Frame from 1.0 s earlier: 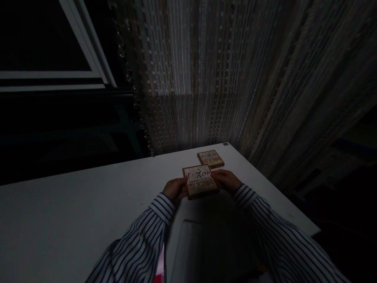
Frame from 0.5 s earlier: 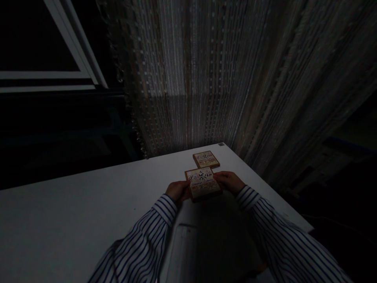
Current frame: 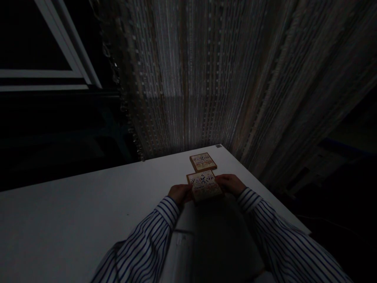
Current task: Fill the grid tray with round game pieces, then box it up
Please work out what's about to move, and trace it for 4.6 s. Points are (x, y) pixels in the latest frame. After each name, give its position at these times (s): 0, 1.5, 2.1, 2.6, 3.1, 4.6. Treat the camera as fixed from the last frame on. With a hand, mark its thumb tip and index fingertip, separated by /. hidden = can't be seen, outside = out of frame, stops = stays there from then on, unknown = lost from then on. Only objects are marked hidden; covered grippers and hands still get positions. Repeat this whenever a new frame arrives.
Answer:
square tan game box: (204, 186) (215, 185) (215, 186) (215, 186) (214, 186) (214, 182)
right hand: (215, 180)/(214, 180) (224, 180)/(223, 181) (224, 180)/(224, 181) (225, 181)/(225, 181) (226, 192)/(224, 180) (225, 194)/(222, 181)

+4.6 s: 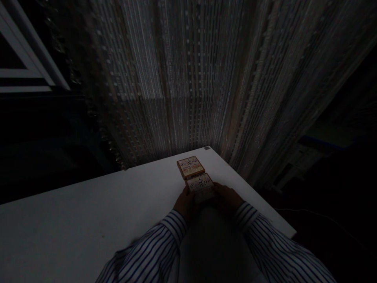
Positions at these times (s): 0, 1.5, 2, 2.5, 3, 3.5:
right hand: (213, 201)/(210, 186) (212, 198)/(209, 183) (213, 199)/(209, 183) (213, 199)/(210, 183) (213, 199)/(210, 183) (203, 190)/(200, 179)

